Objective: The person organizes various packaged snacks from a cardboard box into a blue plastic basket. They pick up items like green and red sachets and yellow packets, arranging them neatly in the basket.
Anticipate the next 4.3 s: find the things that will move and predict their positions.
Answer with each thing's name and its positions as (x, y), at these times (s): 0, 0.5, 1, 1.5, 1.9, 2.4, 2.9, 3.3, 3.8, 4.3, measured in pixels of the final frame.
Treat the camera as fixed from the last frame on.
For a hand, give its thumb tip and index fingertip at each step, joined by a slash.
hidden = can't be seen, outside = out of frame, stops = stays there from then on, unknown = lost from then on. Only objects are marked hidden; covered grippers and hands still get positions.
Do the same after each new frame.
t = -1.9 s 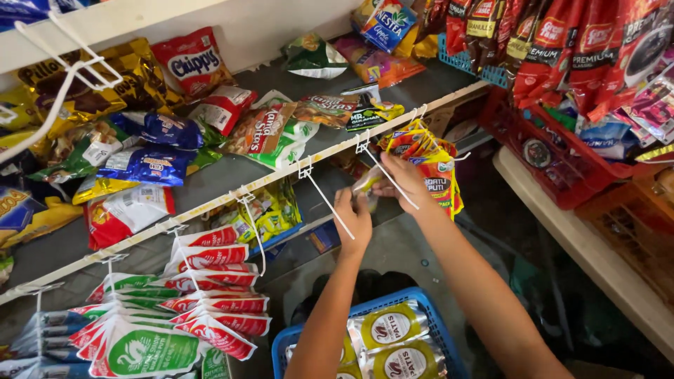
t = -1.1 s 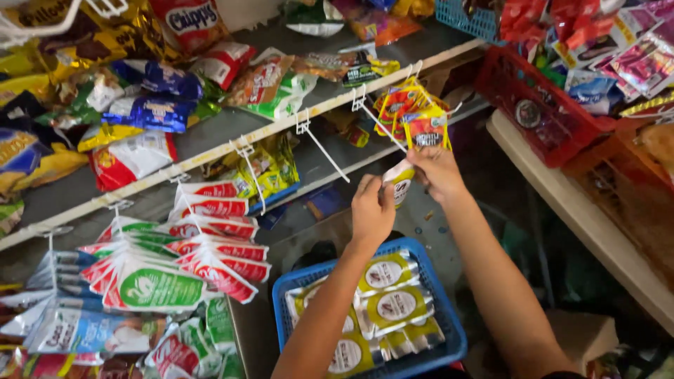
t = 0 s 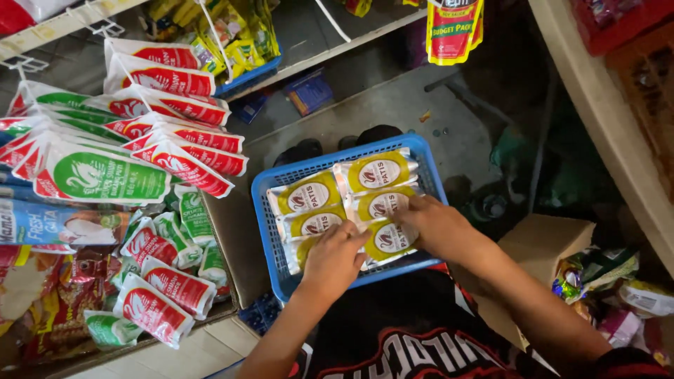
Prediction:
olive-yellow Patis pouch: (390, 238) (407, 232) stops
red-yellow Datu Puti pouch: (451, 26) (451, 26) (475, 13) (516, 33) (563, 1) (451, 115) (279, 207) (283, 194) (293, 194) (293, 194)
left hand: (364, 257)/(370, 232) (386, 228)/(382, 207) (458, 67)/(446, 30) (520, 69)/(492, 28) (568, 31)/outside (454, 148)/(429, 102) (284, 248)/(267, 216) (311, 247)/(284, 211) (414, 142)/(412, 119) (457, 40)/(441, 14)
right hand: (415, 244)/(393, 221) (424, 231)/(408, 198) (479, 41)/(493, 29) (539, 40)/(532, 39) (589, 4)/outside (458, 146)/(470, 110) (298, 248)/(287, 221) (297, 227)/(280, 201) (427, 105)/(435, 76) (468, 31)/(479, 19)

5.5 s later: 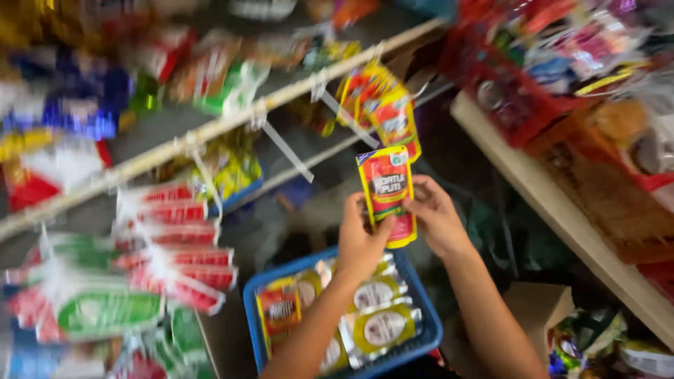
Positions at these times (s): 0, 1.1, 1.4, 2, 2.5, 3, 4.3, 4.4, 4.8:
red-yellow Datu Puti pouch: (390, 196) (291, 313) (302, 309) hidden hidden (290, 292) stops
red-yellow Datu Puti pouch: (396, 124) (396, 124) (396, 124) (403, 125) (398, 133) (410, 126) (310, 290) (306, 291) (300, 276)
left hand: (391, 219)/(368, 199) (271, 373)/(265, 319) (294, 324)/(286, 286) (398, 158)/(378, 131) (402, 146)/(381, 127) (415, 143)/(387, 112) (319, 321)/(303, 290) (319, 321)/(308, 293) (331, 308)/(317, 273)
right hand: (405, 203)/(404, 185) (280, 362)/(270, 313) (302, 316)/(296, 282) (403, 140)/(426, 113) (408, 132)/(409, 131) (424, 121)/(420, 120) (329, 305)/(323, 274) (329, 301)/(321, 274) (330, 291)/(317, 262)

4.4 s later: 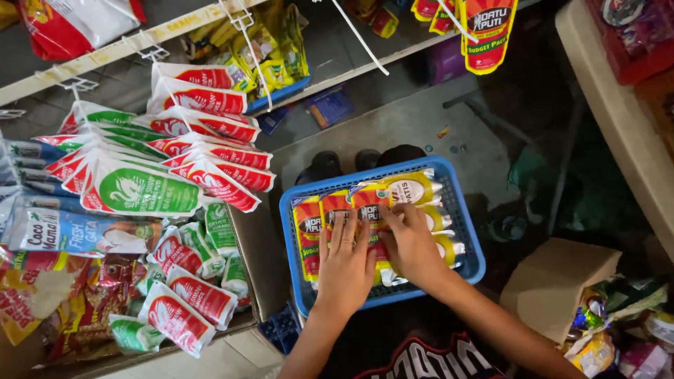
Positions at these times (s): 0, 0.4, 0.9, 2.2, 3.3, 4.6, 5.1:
red-yellow Datu Puti pouch: (370, 222) (372, 206) (426, 246) stops
red-yellow Datu Puti pouch: (488, 28) (488, 28) (521, 19) (573, 45) (431, 206) (461, 229) (461, 229)
red-yellow Datu Puti pouch: hidden hidden hidden (511, 23) (511, 23) (528, 31) (622, 23)
left hand: (372, 253)/(365, 223) (391, 243)/(381, 206) (500, 65)/(479, 31) (549, 59)/(542, 31) (418, 246)/(408, 205) (519, 45)/(509, 44) (612, 28)/(605, 23)
right hand: (385, 236)/(382, 207) (389, 226)/(380, 194) (507, 47)/(541, 12) (566, 26)/(568, 14) (424, 211)/(426, 186) (522, 41)/(523, 40) (615, 24)/(617, 15)

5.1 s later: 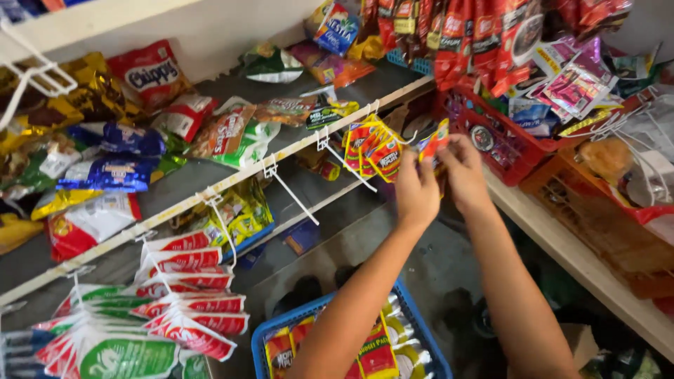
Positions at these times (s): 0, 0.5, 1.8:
red-yellow Datu Puti pouch: (433, 153) (404, 290) (388, 301)
left hand: (428, 156)/(426, 153) (390, 279)/(376, 257) (387, 210)/(379, 190)
right hand: (440, 148)/(440, 142) (412, 290)/(414, 257) (397, 195)/(403, 173)

